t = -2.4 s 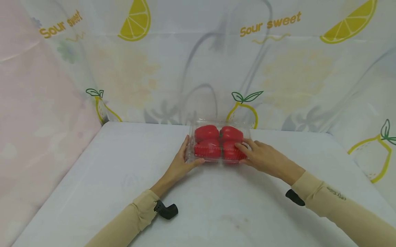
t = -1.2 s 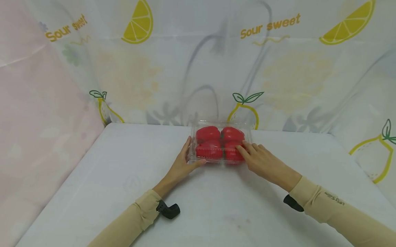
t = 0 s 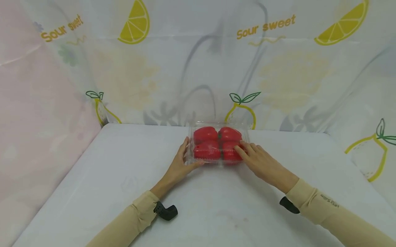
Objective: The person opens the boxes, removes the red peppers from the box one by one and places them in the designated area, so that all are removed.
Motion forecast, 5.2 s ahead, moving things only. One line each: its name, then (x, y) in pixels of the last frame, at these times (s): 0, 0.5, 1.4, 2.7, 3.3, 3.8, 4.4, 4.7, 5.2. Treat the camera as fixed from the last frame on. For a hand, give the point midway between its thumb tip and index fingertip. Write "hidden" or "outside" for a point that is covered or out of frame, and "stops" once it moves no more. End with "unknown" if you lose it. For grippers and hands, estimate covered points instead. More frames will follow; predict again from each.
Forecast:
clear plastic clamshell box: (220, 144) (220, 144) (220, 142) (219, 135) stops
right hand: (239, 156) (241, 157) (253, 136) (245, 122) (243, 121) (242, 123) (243, 129) (241, 135) (234, 144)

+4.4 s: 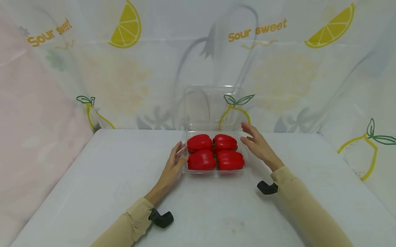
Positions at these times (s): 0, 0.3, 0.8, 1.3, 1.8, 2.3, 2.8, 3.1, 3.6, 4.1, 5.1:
red bell pepper: (230, 161) (230, 161) (230, 161) (230, 161) (230, 160) (230, 160) (230, 159) (232, 157) (233, 157) (234, 155) (238, 147)
right hand: (238, 131) (236, 137) (229, 147) (223, 157) (223, 161) (224, 159) (224, 159) (226, 155) (227, 154) (230, 151) (238, 141)

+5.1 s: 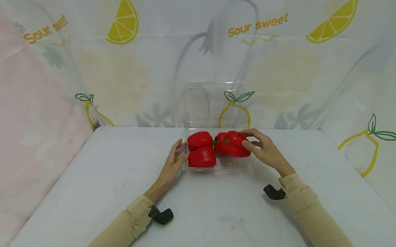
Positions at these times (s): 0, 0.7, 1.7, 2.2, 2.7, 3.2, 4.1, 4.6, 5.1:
red bell pepper: (238, 145) (243, 138) (251, 132) (255, 132) (254, 134) stops
right hand: (238, 138) (245, 132) (257, 126) (261, 126) (260, 128) (260, 128) (261, 131) (262, 130) (262, 125)

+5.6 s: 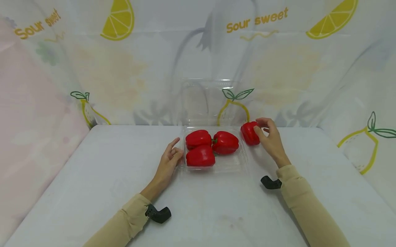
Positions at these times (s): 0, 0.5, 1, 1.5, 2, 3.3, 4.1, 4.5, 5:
red bell pepper: (225, 143) (225, 143) (225, 143) (225, 143) (225, 143) (226, 143) (228, 138) (228, 137) (231, 133)
right hand: (253, 123) (246, 126) (235, 133) (227, 139) (222, 142) (223, 142) (227, 138) (227, 137) (232, 131)

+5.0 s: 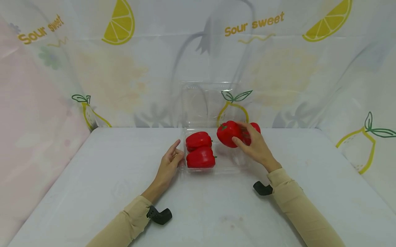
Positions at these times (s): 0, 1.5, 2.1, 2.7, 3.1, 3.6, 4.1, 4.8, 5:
red bell pepper: (230, 134) (256, 121) (263, 121) (268, 122) (269, 123) (271, 124) (271, 128) (270, 132) (269, 132)
right hand: (231, 132) (261, 116) (269, 116) (275, 117) (276, 118) (278, 120) (278, 123) (275, 128) (274, 129)

